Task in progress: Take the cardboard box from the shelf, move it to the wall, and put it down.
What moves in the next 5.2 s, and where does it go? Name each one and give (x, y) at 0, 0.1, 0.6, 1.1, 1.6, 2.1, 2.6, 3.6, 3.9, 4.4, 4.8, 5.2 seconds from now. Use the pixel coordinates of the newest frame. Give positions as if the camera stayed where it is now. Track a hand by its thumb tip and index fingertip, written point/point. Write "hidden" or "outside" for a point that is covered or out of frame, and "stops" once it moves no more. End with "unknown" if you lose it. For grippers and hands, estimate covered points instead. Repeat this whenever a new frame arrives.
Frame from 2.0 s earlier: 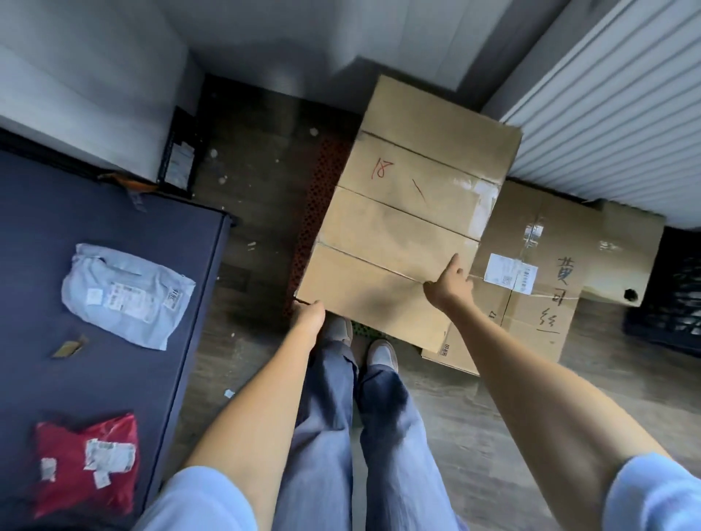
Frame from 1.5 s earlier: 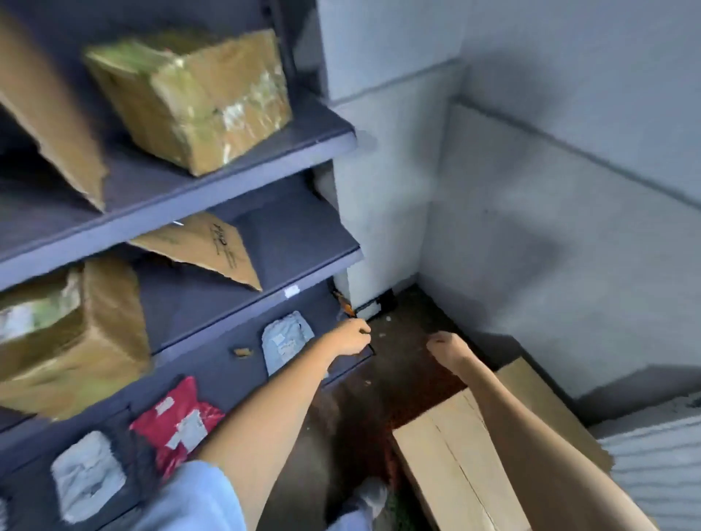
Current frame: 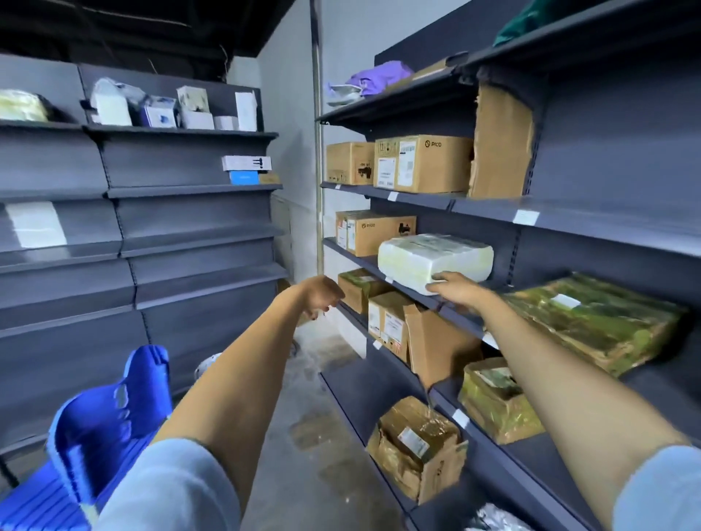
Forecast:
cardboard box marked with a red 20: (375, 232) (375, 232) (375, 232) (375, 232) (366, 231) (331, 238) (295, 306) outside hidden hidden hidden hidden
left hand: (337, 300)/(342, 300) (325, 287)/(330, 291) (291, 264)/(292, 268) (319, 234)/(321, 238) (344, 207)/(348, 216) (311, 239)/(314, 245) (279, 292)/(280, 302) outside unknown
right hand: (422, 282)/(430, 274) (409, 265)/(414, 260) (335, 243)/(341, 240) (355, 221)/(370, 223) (370, 219)/(379, 223) (330, 240)/(346, 232) (301, 299)/(319, 296) unknown

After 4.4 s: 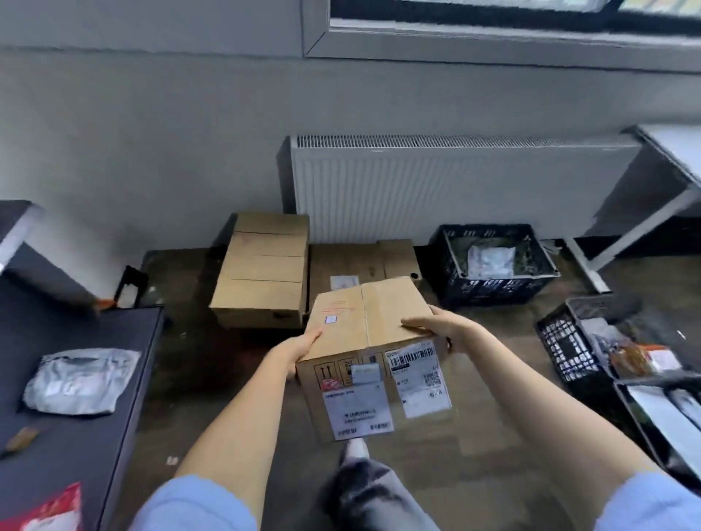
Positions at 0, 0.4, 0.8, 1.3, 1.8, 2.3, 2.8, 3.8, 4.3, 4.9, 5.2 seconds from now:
cardboard box marked with a red 20: (372, 350) (367, 281) (352, 277) (352, 276) (344, 236) (349, 247) stops
left hand: (324, 328)/(327, 350) (343, 280)/(335, 287) (364, 288)/(348, 295) (356, 280)/(352, 288) (348, 236)/(338, 241) (218, 248)/(195, 254) unknown
right hand: (399, 320)/(407, 313) (391, 256)/(392, 253) (380, 247)/(372, 240) (383, 268)/(387, 266) (374, 232)/(372, 228) (255, 211)/(243, 214) unknown

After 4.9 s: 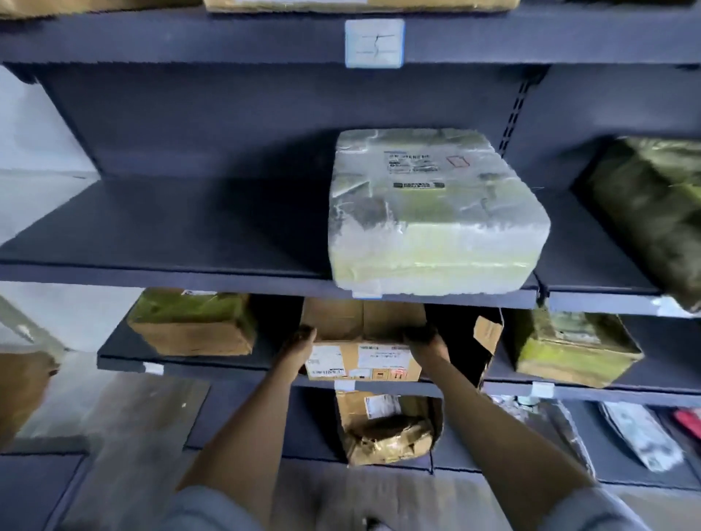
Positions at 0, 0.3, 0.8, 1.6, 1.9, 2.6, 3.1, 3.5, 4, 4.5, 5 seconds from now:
cardboard box with shipping labels: (363, 337) (346, 353) (329, 405) outside hidden hidden hidden hidden outside outside hidden
left hand: (315, 327)/(307, 331) (290, 330)/(283, 342) (296, 394)/(286, 400) outside outside unknown
right hand: (412, 329)/(424, 329) (385, 365)/(404, 372) (366, 425)/(384, 431) outside unknown

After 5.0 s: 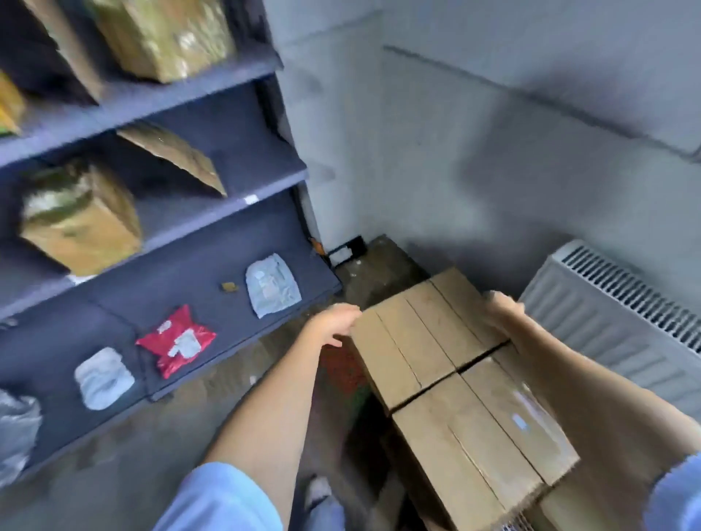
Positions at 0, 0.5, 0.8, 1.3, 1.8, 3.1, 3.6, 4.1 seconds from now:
left hand: (361, 311)/(359, 310) outside unknown
right hand: (476, 303)/(482, 301) outside outside unknown

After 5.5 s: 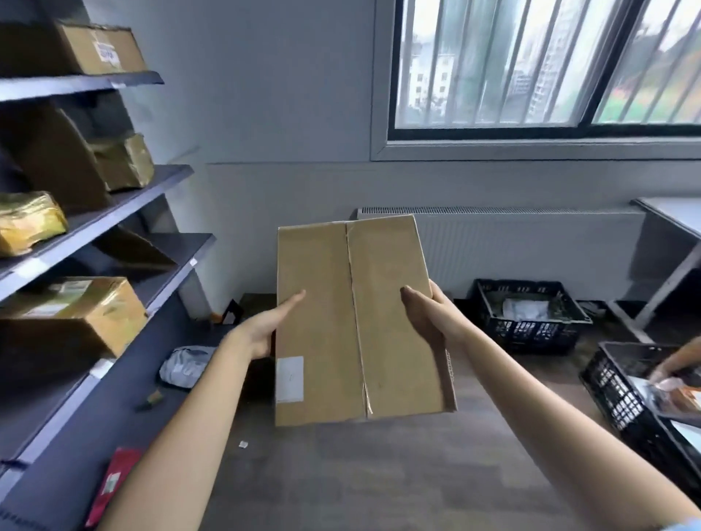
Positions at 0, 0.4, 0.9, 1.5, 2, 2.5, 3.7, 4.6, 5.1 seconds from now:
cardboard box with labels and a white corner sticker: (359, 320) (429, 257) (462, 242) (474, 321) (456, 332) (455, 337) stops
left hand: (306, 289)/(317, 307) (397, 244)/(400, 262) (437, 237)/(432, 258) (454, 322)/(445, 333) (443, 333)/(435, 336) (421, 271)/(421, 277) unknown
right hand: (405, 290)/(403, 278) (462, 238)/(461, 237) (484, 229)/(485, 232) (488, 314)/(490, 318) (464, 333)/(470, 337) (431, 268)/(432, 273) outside unknown

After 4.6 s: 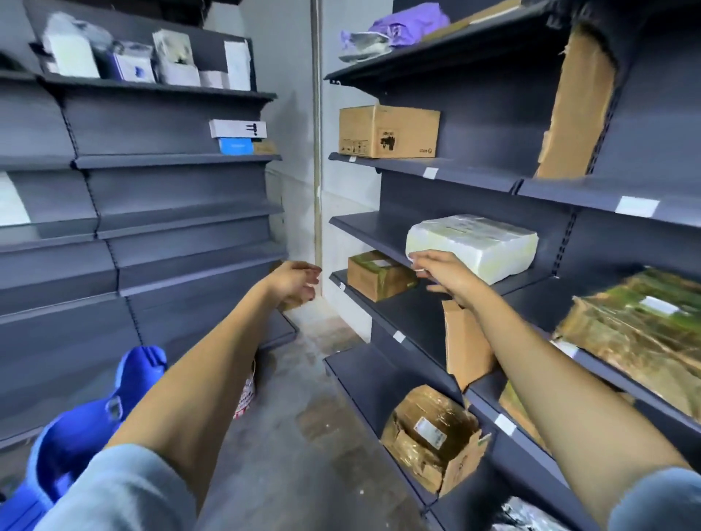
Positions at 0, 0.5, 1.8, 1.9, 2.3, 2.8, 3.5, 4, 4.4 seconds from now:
cardboard box with black handling symbols: (388, 131) (388, 131) (355, 140) (355, 146) (410, 163) (693, 400) hidden hidden hidden
left hand: (316, 274)/(322, 272) (298, 177)/(303, 179) (325, 146)/(326, 150) (323, 146)/(328, 155) (367, 171)/(371, 174) (524, 297)/(520, 299) unknown
right hand: (414, 256)/(405, 256) (349, 163)/(350, 158) (363, 127)/(362, 138) (356, 133)/(357, 145) (373, 156)/(403, 161) (509, 407)/(548, 416) unknown

